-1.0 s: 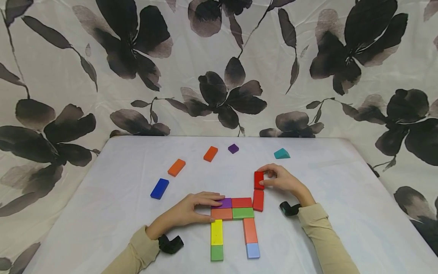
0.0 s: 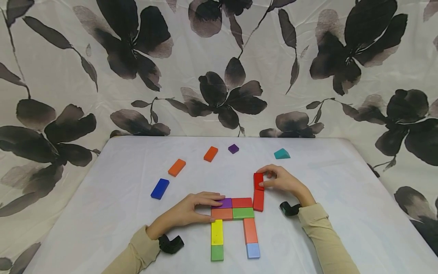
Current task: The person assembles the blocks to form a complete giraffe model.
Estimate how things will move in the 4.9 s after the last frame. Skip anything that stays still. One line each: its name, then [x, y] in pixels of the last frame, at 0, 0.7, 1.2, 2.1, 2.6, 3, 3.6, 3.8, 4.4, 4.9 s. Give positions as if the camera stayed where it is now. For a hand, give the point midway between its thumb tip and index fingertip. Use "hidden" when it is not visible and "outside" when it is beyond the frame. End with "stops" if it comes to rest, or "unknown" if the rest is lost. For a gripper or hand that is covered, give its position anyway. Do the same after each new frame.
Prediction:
orange rectangular block: [211, 154] [211, 154] [211, 154] [211, 154] [210, 154] [217, 158] [243, 160] [251, 160] [258, 164] [258, 165]
right hand: [252, 178] [252, 178] [248, 168] [206, 149] [206, 154] [213, 157] [238, 158] [245, 158] [252, 163] [254, 164]

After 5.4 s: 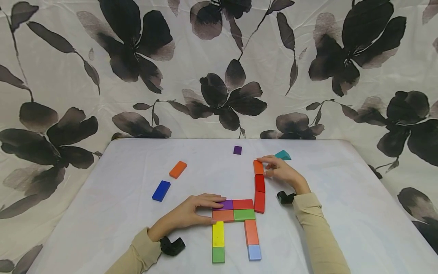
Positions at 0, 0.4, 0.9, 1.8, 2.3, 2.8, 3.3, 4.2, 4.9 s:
right hand: [254, 166] [251, 167] [252, 168] [252, 168] [251, 168] [252, 165] [253, 166] [254, 163] [229, 147]

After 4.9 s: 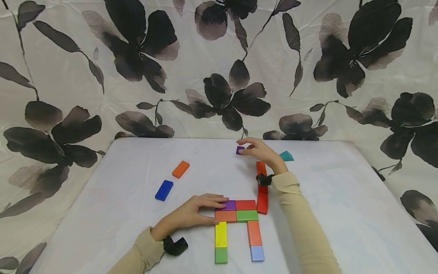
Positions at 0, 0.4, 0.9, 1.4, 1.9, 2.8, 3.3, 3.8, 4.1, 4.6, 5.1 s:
orange rectangular block: [181, 169] [181, 169] [181, 169] [180, 169] [192, 165] [241, 150] [258, 152] [258, 151] [259, 152] stops
right hand: [232, 147] [202, 149] [180, 163] [177, 169] [189, 165] [236, 149] [252, 151] stops

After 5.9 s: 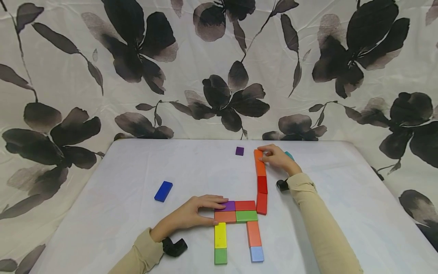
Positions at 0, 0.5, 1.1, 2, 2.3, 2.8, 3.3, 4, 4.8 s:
small purple cube: [240, 151] [240, 151] [240, 151] [240, 151] [240, 151] [239, 152] [247, 147] [258, 146] [257, 146]
right hand: [251, 153] [253, 154] [253, 153] [247, 143] [237, 145] [234, 150] [241, 144] [255, 144] [250, 143]

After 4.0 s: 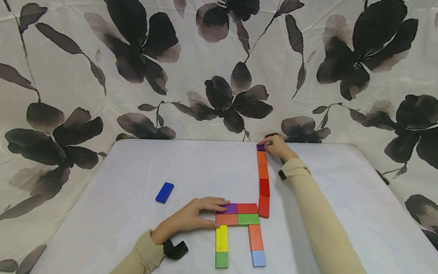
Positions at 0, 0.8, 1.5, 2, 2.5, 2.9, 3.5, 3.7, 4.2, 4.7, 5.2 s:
teal triangular block: [290, 159] [290, 159] [290, 159] [290, 159] [290, 159] [290, 159] [290, 159] [290, 159] [287, 160] [282, 159] [279, 155]
right hand: [257, 146] [253, 145] [252, 146] [252, 146] [253, 146] [257, 140] [282, 139] [283, 151] [281, 157] [276, 154] [270, 153]

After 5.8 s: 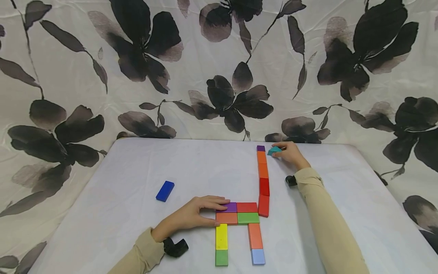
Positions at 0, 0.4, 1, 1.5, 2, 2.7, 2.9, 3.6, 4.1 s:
dark blue rectangular block: [165, 191] [165, 191] [165, 191] [165, 191] [165, 191] [165, 191] [165, 191] [165, 198] [187, 210]
right hand: [265, 149] [263, 149] [263, 148] [264, 144] [256, 152] [241, 209] [240, 213] stops

